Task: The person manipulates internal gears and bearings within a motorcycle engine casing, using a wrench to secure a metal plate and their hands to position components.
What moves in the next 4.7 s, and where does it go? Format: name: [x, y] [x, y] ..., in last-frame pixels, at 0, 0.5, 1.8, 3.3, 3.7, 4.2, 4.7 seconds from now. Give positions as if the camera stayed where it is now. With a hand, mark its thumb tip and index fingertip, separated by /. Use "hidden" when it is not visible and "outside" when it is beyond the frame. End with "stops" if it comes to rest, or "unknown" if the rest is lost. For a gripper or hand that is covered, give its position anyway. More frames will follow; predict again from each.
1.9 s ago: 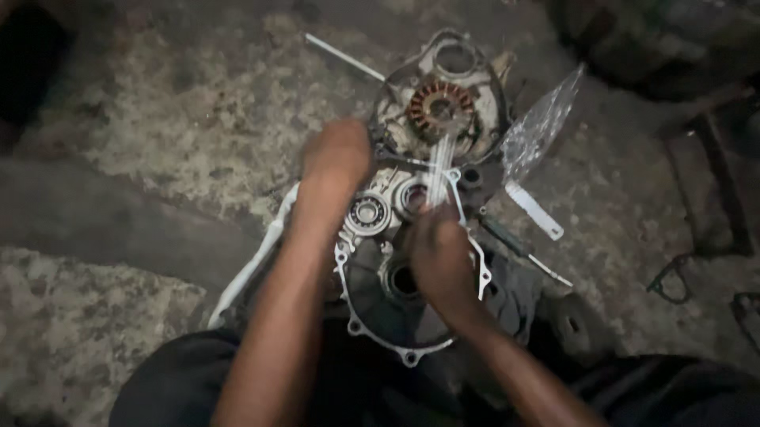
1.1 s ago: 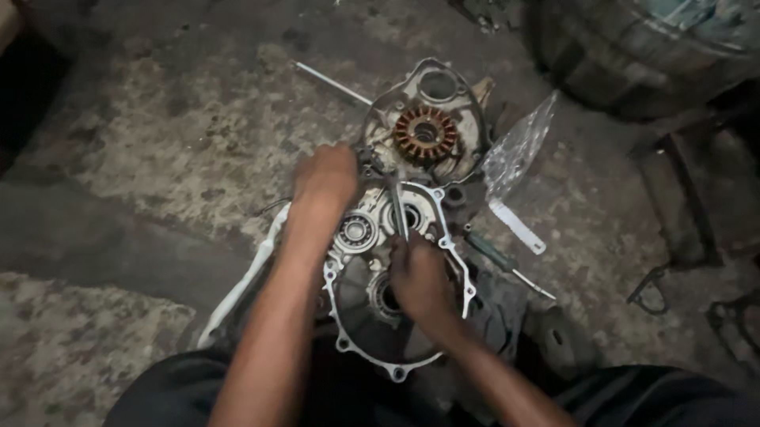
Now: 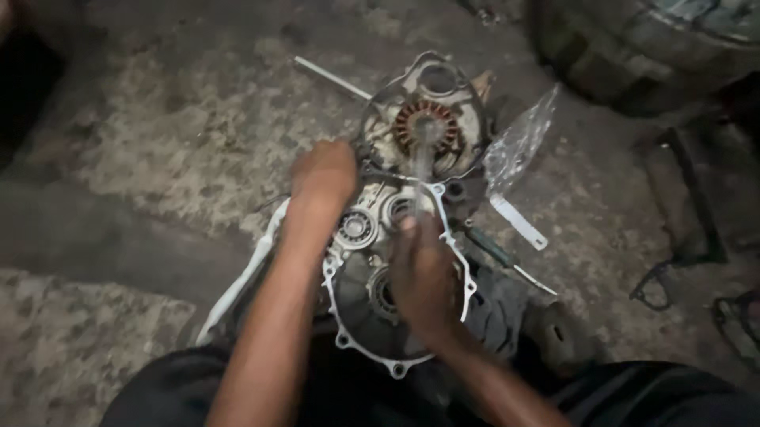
silver open-end wrench: [422, 187] [434, 185] [393, 220] [406, 197] [393, 215] [430, 180] [574, 194]
left hand: [340, 163]/[342, 162] [336, 163]/[337, 165] [344, 168]/[344, 165] [346, 166]/[345, 158] [347, 173]/[346, 166] [352, 169]/[355, 165] [391, 170]/[383, 168]
right hand: [412, 236]/[405, 238] [416, 228]/[412, 238] [394, 256]/[387, 267] [400, 227]/[393, 235] [383, 247]/[383, 257] [419, 205]/[404, 222] [573, 222]/[569, 227]

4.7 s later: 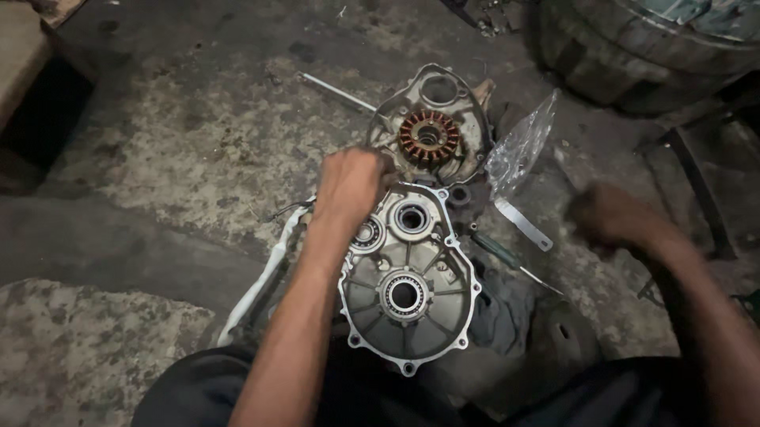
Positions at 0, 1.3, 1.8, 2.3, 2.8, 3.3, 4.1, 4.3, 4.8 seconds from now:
silver open-end wrench: [572, 192] hidden [524, 216] stops
flat metal scraper blade: [524, 224] [489, 190] hidden hidden hidden hidden hidden hidden hidden
left hand: [390, 175]/[383, 174] [398, 165]/[411, 154] [441, 212]/[434, 195] [435, 213]/[435, 203] [433, 226]/[436, 199] [431, 233]/[433, 191] [426, 230]/[410, 193] [422, 236]/[417, 193] [429, 240]/[424, 247]
right hand: [573, 220]/[569, 225] [497, 207]/[483, 174] [456, 216]/[451, 202] [446, 213]/[447, 201] [447, 212]/[448, 201] [448, 203]/[451, 194] [425, 204]/[425, 190] stops

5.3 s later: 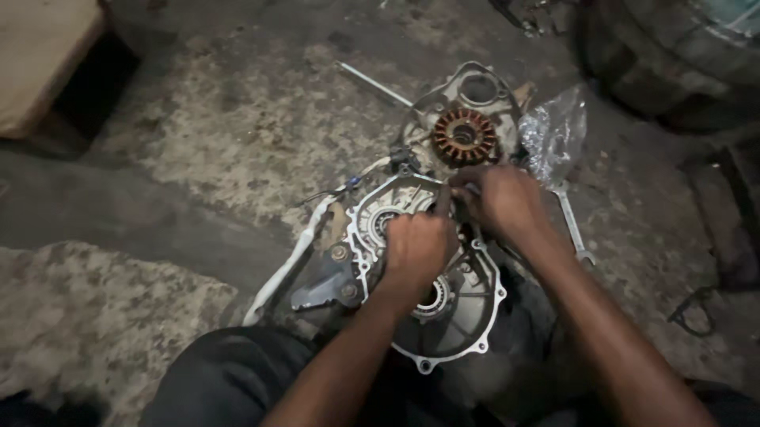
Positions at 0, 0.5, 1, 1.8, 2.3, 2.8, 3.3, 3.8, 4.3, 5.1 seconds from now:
flat metal scraper blade: [471, 189] [469, 186] hidden hidden [450, 178] [442, 179] hidden hidden hidden [439, 175]
left hand: [448, 224]/[441, 219] [443, 232]/[437, 193] [446, 229]/[432, 199] [442, 225]/[426, 185] [437, 219]/[416, 177] [439, 222]/[408, 174] [376, 160]/[372, 154] [380, 173]/[383, 165] [379, 166]/[382, 163] [383, 166]/[386, 163]
right hand: [458, 194]/[459, 181] [453, 196]/[452, 180] [448, 194]/[444, 179] [443, 192]/[443, 179] [439, 185]/[438, 172] [428, 184]/[428, 173] [423, 183]/[421, 170] [424, 181]/[429, 173] stops

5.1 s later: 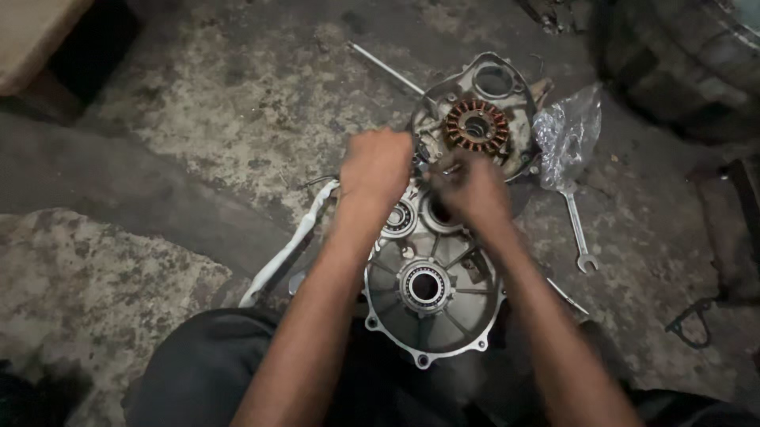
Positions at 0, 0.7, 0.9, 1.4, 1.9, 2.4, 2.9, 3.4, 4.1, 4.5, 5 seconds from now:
left hand: [392, 158]/[395, 155] [391, 159]/[395, 157] [390, 160]/[395, 156] [392, 155]/[394, 156] [390, 158]/[395, 154] [390, 158]/[395, 153] [408, 163]/[410, 150] [394, 175]/[410, 157] [396, 172]/[410, 153] [394, 170]/[411, 153] [396, 165]/[412, 153]
right hand: [428, 179]/[440, 172] [428, 191]/[429, 177] [435, 182]/[435, 172] [423, 185]/[420, 177] [437, 182]/[448, 173] [435, 174]/[433, 162] [437, 186]/[434, 167] [437, 182]/[433, 168] [437, 177]/[436, 163] stops

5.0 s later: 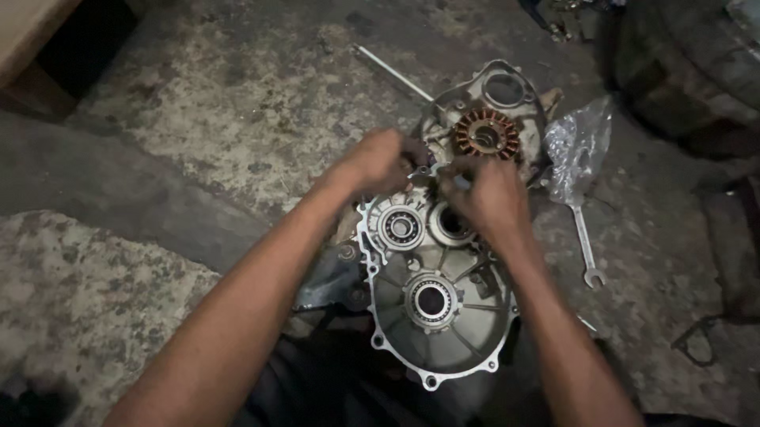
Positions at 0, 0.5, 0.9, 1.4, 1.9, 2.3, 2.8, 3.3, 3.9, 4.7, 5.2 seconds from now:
flat metal scraper blade: [460, 181] [462, 182] [465, 178] [474, 166] [476, 168] [461, 175] [428, 193] [424, 195] [430, 192] [431, 191] [425, 184]
left hand: [405, 175]/[422, 163] [404, 173]/[424, 161] [421, 166]/[426, 159] [432, 156]/[431, 160] [381, 146]/[383, 145] [307, 107]/[307, 93] [399, 183]/[395, 177] [406, 186]/[403, 177] [406, 185]/[401, 178] [409, 185]/[407, 175] [409, 179]/[407, 171]
right hand: [443, 181]/[447, 170] [442, 180]/[448, 170] [450, 182]/[453, 166] [470, 172]/[472, 153] [462, 172]/[468, 156] [446, 185]/[450, 169] [416, 194]/[421, 183] [411, 197]/[423, 190] [414, 190]/[420, 185] [418, 198]/[425, 196] [419, 189]/[427, 184]

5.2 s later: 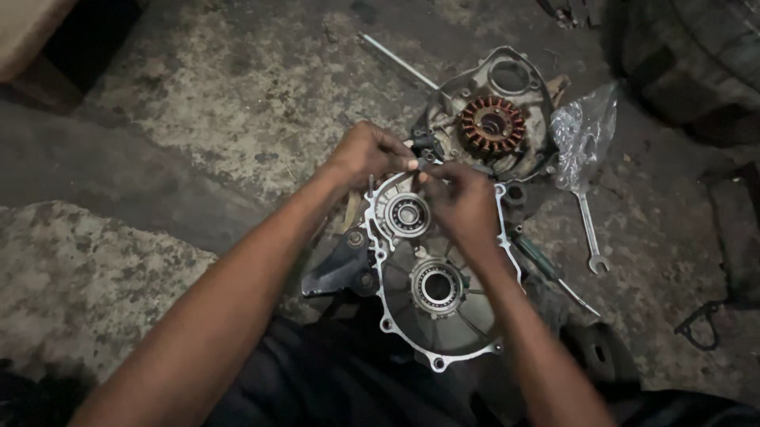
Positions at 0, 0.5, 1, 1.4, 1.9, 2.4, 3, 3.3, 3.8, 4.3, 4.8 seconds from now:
flat metal scraper blade: [429, 172] [427, 171] [424, 179] [428, 172] [430, 169] [465, 176] [444, 172] [491, 149] [491, 161] [496, 160] [495, 169]
aluminium engine casing with bearings: [438, 266] [438, 265] [435, 270] [438, 269] [439, 264] [442, 270] [439, 268] [438, 273] [428, 265] [433, 259] [414, 249]
left hand: [413, 168]/[410, 160] [409, 168]/[412, 158] [405, 175]/[409, 166] [410, 169]/[413, 160] [413, 166]/[414, 157] [412, 174]/[413, 163] [421, 174]/[417, 159] [413, 186]/[414, 160] [382, 202]/[364, 177] [367, 191]/[350, 180] [366, 169]/[351, 163]
right hand: [423, 177]/[431, 172] [421, 180]/[428, 177] [420, 192]/[428, 188] [424, 184]/[431, 177] [423, 178]/[432, 171] [459, 191]/[470, 176] [440, 186]/[448, 172] [473, 155]/[494, 136] [481, 173]/[499, 152] [488, 169]/[510, 171] [490, 177]/[506, 182]

